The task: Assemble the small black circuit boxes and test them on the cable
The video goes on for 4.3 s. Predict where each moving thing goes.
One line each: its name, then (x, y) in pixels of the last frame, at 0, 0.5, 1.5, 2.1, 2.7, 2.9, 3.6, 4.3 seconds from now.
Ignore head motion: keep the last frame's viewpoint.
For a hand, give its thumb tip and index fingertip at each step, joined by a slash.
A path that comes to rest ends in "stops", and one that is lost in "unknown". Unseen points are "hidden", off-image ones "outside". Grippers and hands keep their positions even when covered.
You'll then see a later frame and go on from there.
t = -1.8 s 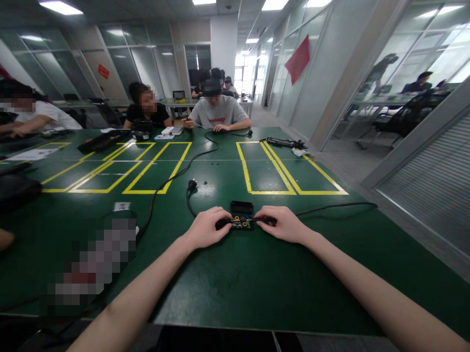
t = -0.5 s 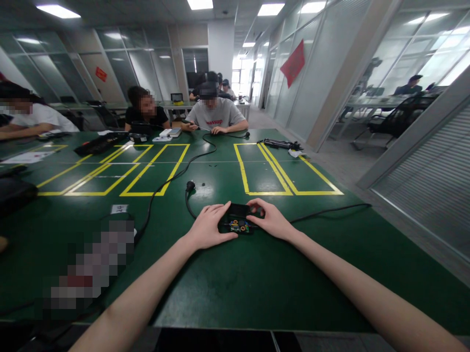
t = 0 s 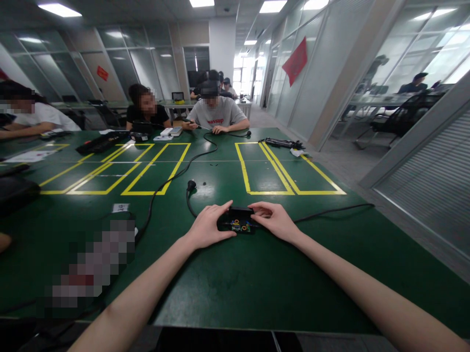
circuit board with black power cable: (240, 226) (240, 226) hidden hidden hidden hidden (253, 211) (305, 183)
black plastic box lid: (240, 214) (241, 214) (242, 224) (243, 226) (244, 225) (244, 226) (253, 208) (304, 181)
black plastic box base: (241, 231) (241, 231) (242, 231) (244, 232) (244, 230) (244, 231) (254, 213) (304, 185)
left hand: (233, 234)/(235, 201) (234, 235)/(235, 206) (235, 235)/(232, 224) (239, 231)/(238, 224) (243, 233)/(238, 223) (243, 233)/(238, 226) (239, 224)/(243, 206) (239, 237)/(244, 230)
right hand: (250, 216)/(245, 210) (251, 217)/(246, 211) (251, 234)/(244, 224) (253, 235)/(243, 223) (245, 232)/(245, 225) (243, 235)/(245, 227) (261, 205)/(263, 208) (299, 185)/(305, 183)

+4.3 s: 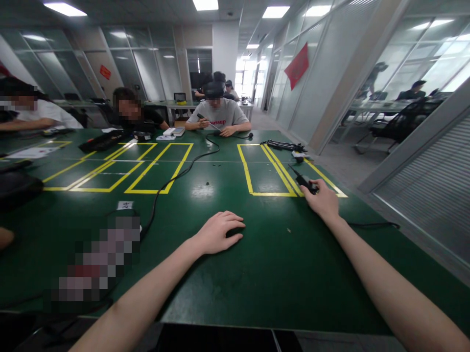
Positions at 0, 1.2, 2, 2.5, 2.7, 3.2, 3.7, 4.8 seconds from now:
circuit board with black power cable: (306, 185) hidden (315, 191) (310, 191) (310, 191) (264, 205) (245, 227) (245, 221)
black plastic box lid: (305, 183) hidden hidden (313, 186) hidden hidden hidden (242, 209)
black plastic box base: (305, 187) hidden hidden (308, 196) (304, 199) (288, 210) (252, 234) (252, 234)

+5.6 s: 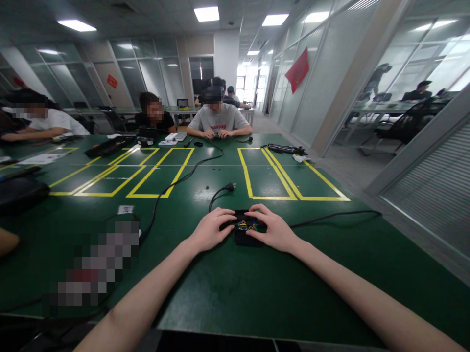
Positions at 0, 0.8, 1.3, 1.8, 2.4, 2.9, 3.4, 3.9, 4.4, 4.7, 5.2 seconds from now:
black plastic box lid: (243, 214) (245, 214) (245, 214) (245, 214) (245, 214) (245, 217) (247, 217) (247, 217) (247, 217) (247, 218) (247, 229)
left hand: (233, 226)/(238, 221) (231, 233)/(232, 234) (234, 231)/(238, 230) (233, 230)/(238, 229) (232, 228)/(236, 226) (237, 238)/(239, 207) (236, 238)/(241, 208) (236, 237)/(242, 211) (237, 238)/(242, 211) (237, 238)/(241, 214) (239, 238)/(242, 225)
right hand: (247, 232)/(243, 218) (255, 231)/(259, 233) (255, 241)/(264, 234) (255, 237)/(263, 233) (259, 228)/(258, 232) (253, 222)/(247, 211) (257, 223)/(249, 212) (257, 223)/(250, 213) (258, 223)/(250, 213) (257, 224)/(250, 214) (253, 239)/(252, 231)

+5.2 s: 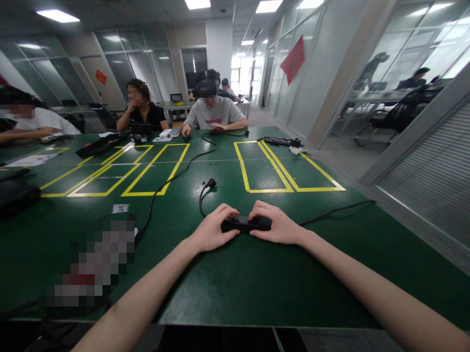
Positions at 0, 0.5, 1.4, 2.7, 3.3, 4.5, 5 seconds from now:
circuit board with black power cable: hidden hidden hidden (303, 172) (301, 183) stops
black plastic box lid: (245, 223) (247, 223) (245, 227) (303, 171) (300, 183) (312, 184) hidden
black plastic box base: (245, 230) (247, 228) (245, 233) (304, 174) (300, 186) (303, 191) (303, 191)
left hand: (237, 232)/(240, 219) (240, 228)/(241, 220) (246, 236)/(243, 224) (244, 240)/(249, 229) stops
right hand: (251, 232)/(250, 224) (250, 232)/(244, 222) (247, 235)/(247, 229) (307, 169)/(309, 178) (297, 185)/(300, 184) (318, 180)/(316, 180) (297, 187)/(299, 188)

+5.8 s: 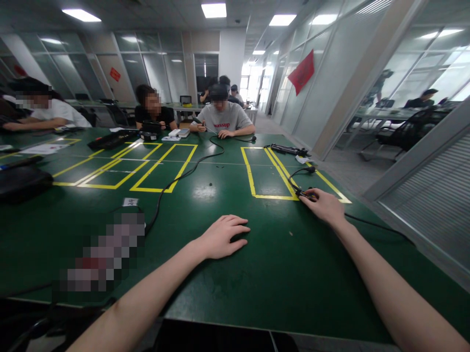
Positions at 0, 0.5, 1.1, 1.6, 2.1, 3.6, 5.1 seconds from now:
circuit board with black power cable: (307, 196) (307, 197) (313, 197) (252, 232) (247, 234) (248, 226) (246, 225)
black plastic box base: (307, 201) (307, 201) (307, 201) (307, 201) (307, 201) (307, 201) (245, 231)
left hand: (246, 243)/(252, 234) (246, 243)/(252, 234) (246, 243)/(252, 234) (250, 241)/(250, 228) (248, 251)/(252, 216) (233, 219)/(234, 225) (233, 224)/(236, 228)
right hand: (298, 196)/(303, 195) (301, 199)/(302, 193) (304, 196)/(310, 194) (251, 238)/(245, 227) (248, 233)/(244, 226) (262, 223)/(264, 226) (259, 227)/(260, 229)

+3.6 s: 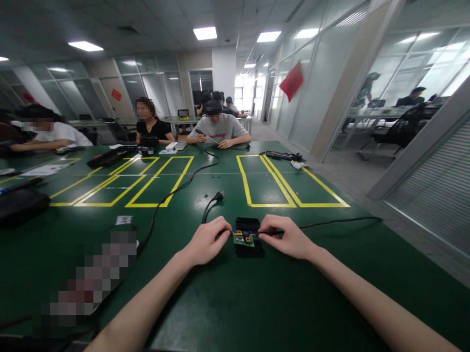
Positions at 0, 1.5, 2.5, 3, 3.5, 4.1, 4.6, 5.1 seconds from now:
black plastic box lid: (248, 224) (248, 224) (246, 228) (247, 228) (248, 238) (246, 241) (247, 242) (247, 249)
black plastic box base: (249, 251) (244, 243) (246, 246) (246, 246) (247, 244) (246, 247) (247, 247) (247, 254)
left hand: (229, 232)/(231, 238) (229, 237)/(233, 241) (237, 250)/(239, 217) (238, 249)/(239, 223) (240, 241)/(234, 238) (243, 250)/(242, 239) (245, 251)/(245, 240) (247, 255)/(248, 242)
right hand: (259, 234)/(261, 238) (256, 239)/(258, 241) (253, 230)/(253, 225) (255, 233)/(254, 229) (254, 249)/(247, 236) (248, 248)/(244, 238) (247, 253)/(243, 241) (252, 257)/(253, 246)

